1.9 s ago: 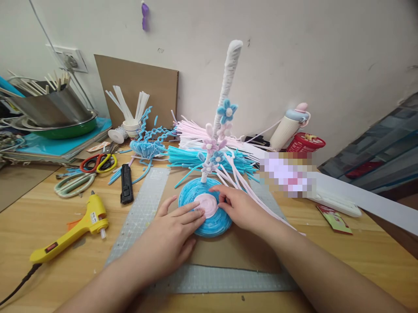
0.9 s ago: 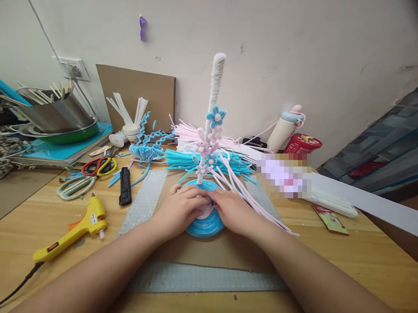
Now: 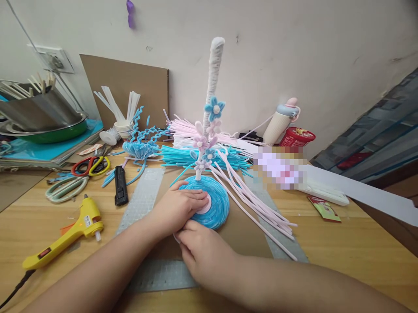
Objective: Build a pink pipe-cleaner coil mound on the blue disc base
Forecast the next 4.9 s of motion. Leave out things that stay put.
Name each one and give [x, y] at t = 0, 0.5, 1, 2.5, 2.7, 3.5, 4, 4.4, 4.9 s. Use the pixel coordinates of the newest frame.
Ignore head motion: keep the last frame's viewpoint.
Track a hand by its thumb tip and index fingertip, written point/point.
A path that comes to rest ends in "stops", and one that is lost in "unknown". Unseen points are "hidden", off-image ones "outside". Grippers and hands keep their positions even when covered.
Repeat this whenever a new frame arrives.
pink pipe-cleaner coil: [205, 204] [204, 205] [203, 205] [198, 204] stops
left hand: [202, 205]/[212, 205] [201, 205]/[210, 205] [201, 206]/[211, 205] [196, 206]/[198, 189] [194, 197]/[193, 194] [194, 192]/[198, 192] [191, 193]/[193, 196] [188, 198]/[190, 196] [186, 205]/[189, 202]
right hand: [185, 248]/[175, 250] [178, 250]/[166, 252] [205, 244]/[193, 248] [208, 213]/[197, 208] [208, 212]/[198, 212] [208, 212]/[198, 213] stops

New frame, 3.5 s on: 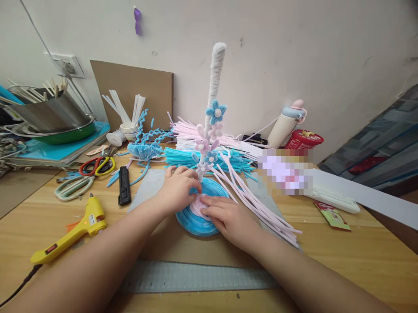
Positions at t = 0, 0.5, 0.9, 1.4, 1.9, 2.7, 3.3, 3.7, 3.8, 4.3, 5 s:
left hand: [195, 194]/[199, 194] [192, 195]/[194, 198] [190, 200]/[191, 198] [187, 206]/[190, 204] [185, 211]/[188, 212] [186, 207]/[187, 209] [186, 205]/[190, 208] [187, 213]/[185, 215] [185, 211]/[185, 214] [181, 202]/[182, 206] [185, 202]/[186, 210]

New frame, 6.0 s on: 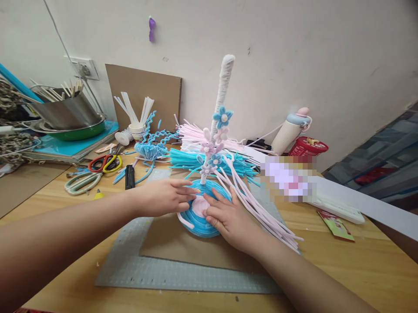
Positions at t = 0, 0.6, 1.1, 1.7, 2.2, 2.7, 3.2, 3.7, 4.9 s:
left hand: [183, 209]/[179, 212] [186, 217]/[191, 217] [195, 219]/[199, 220] [185, 210]/[196, 207] [184, 213]/[198, 211] [184, 211]/[198, 212] [184, 211]/[198, 211] [182, 213]/[199, 212] [182, 221]/[199, 218]
right hand: [207, 218]/[205, 222] [208, 216]/[204, 221] [210, 218]/[202, 219] [207, 219]/[202, 220] [207, 220]/[203, 220] [205, 230]/[195, 226] [187, 231]/[185, 238] [197, 234]/[192, 239] [219, 217]/[211, 213]

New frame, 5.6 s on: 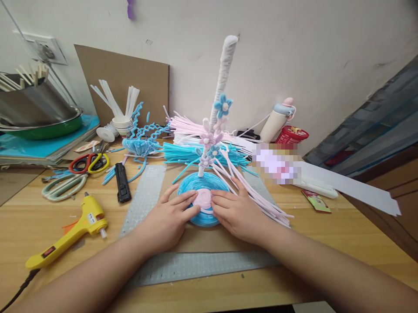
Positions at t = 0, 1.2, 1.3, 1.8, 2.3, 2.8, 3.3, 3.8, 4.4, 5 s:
left hand: [184, 217]/[203, 209] [185, 220]/[207, 207] [185, 221]/[206, 208] [183, 223]/[206, 206] [185, 222]/[206, 207] [186, 225]/[205, 208] [184, 224]/[207, 209] [193, 212]/[208, 206] [215, 191]/[218, 187] [222, 234]/[215, 191]
right hand: [216, 212]/[210, 213] [211, 220]/[202, 189] [207, 221]/[202, 190] [207, 235]/[198, 199] [220, 220]/[208, 205] [221, 203]/[223, 207] [217, 196]/[216, 199] [219, 196]/[218, 197] [224, 199]/[225, 201] [226, 200]/[229, 202]

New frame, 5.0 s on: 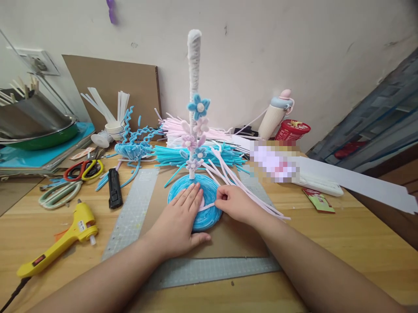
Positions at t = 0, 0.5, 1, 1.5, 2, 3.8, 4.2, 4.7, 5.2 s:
pink pipe-cleaner coil: [202, 204] [196, 200] [196, 198] [193, 197] [195, 200] [192, 202] stops
yellow hot glue gun: [67, 237] [67, 237] [67, 237] [67, 237] [67, 237] [135, 207] [167, 189] [169, 181] [172, 178]
left hand: [211, 240]/[205, 194] [200, 241]/[207, 201] [197, 244]/[207, 201] [196, 244]/[206, 201] [196, 243]/[203, 204] [158, 208]/[155, 216] [172, 182]/[170, 207] [178, 175]/[169, 201] [183, 176]/[169, 196]
right hand: [217, 203]/[220, 205] [215, 199]/[216, 201] [208, 192]/[208, 194] [205, 191]/[204, 191] [205, 197]/[196, 196] [198, 204]/[197, 194] stops

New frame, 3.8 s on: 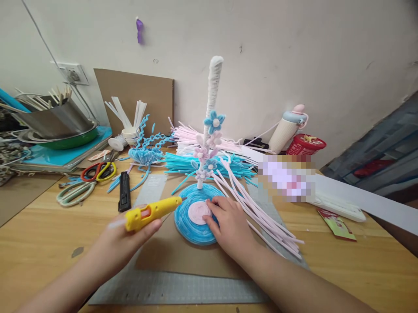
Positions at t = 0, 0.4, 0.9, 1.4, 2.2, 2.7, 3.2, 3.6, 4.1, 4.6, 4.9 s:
yellow hot glue gun: [148, 214] [178, 197] [182, 190] [185, 187] [151, 190] [112, 212] [60, 243] stops
left hand: [168, 216]/[163, 224] [182, 191]/[178, 215] [188, 183]/[177, 209] [193, 186]/[178, 204] [160, 194]/[146, 213] unknown

